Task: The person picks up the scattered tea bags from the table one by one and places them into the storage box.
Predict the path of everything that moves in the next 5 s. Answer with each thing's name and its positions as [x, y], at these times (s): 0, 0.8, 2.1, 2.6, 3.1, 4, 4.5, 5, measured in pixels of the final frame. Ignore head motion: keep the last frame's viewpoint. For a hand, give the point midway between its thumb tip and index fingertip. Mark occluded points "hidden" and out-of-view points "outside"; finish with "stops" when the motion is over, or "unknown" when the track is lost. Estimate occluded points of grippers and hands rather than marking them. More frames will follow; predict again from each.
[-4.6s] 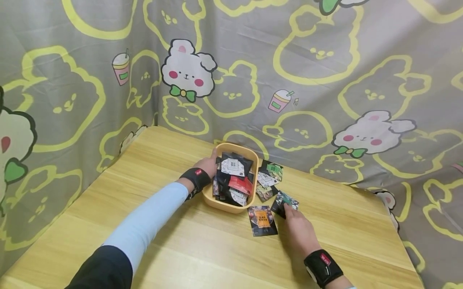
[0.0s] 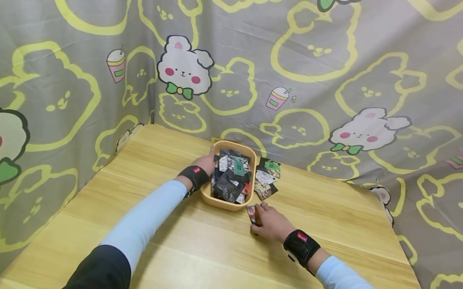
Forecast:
orange-label tea bag: [254, 215] [267, 166] [237, 170] stops
light green label tea bag: [271, 167] [271, 167] [267, 166] [266, 168] [266, 174] [248, 147] [241, 157] [241, 157]
right hand: [258, 217] [274, 171] [272, 167] [268, 174] [276, 180] [258, 148] [260, 154] [272, 173]

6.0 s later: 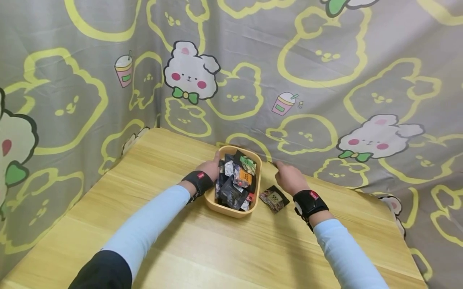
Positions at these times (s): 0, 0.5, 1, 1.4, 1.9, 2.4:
white-label tea bag: [274, 164] [245, 149] [239, 168] stops
brown patterned tea bag: [274, 199] [274, 199] [274, 199] [273, 198] [275, 195] [272, 173]
right hand: [281, 167] [252, 154] [267, 169] [277, 186] [280, 200] [279, 177]

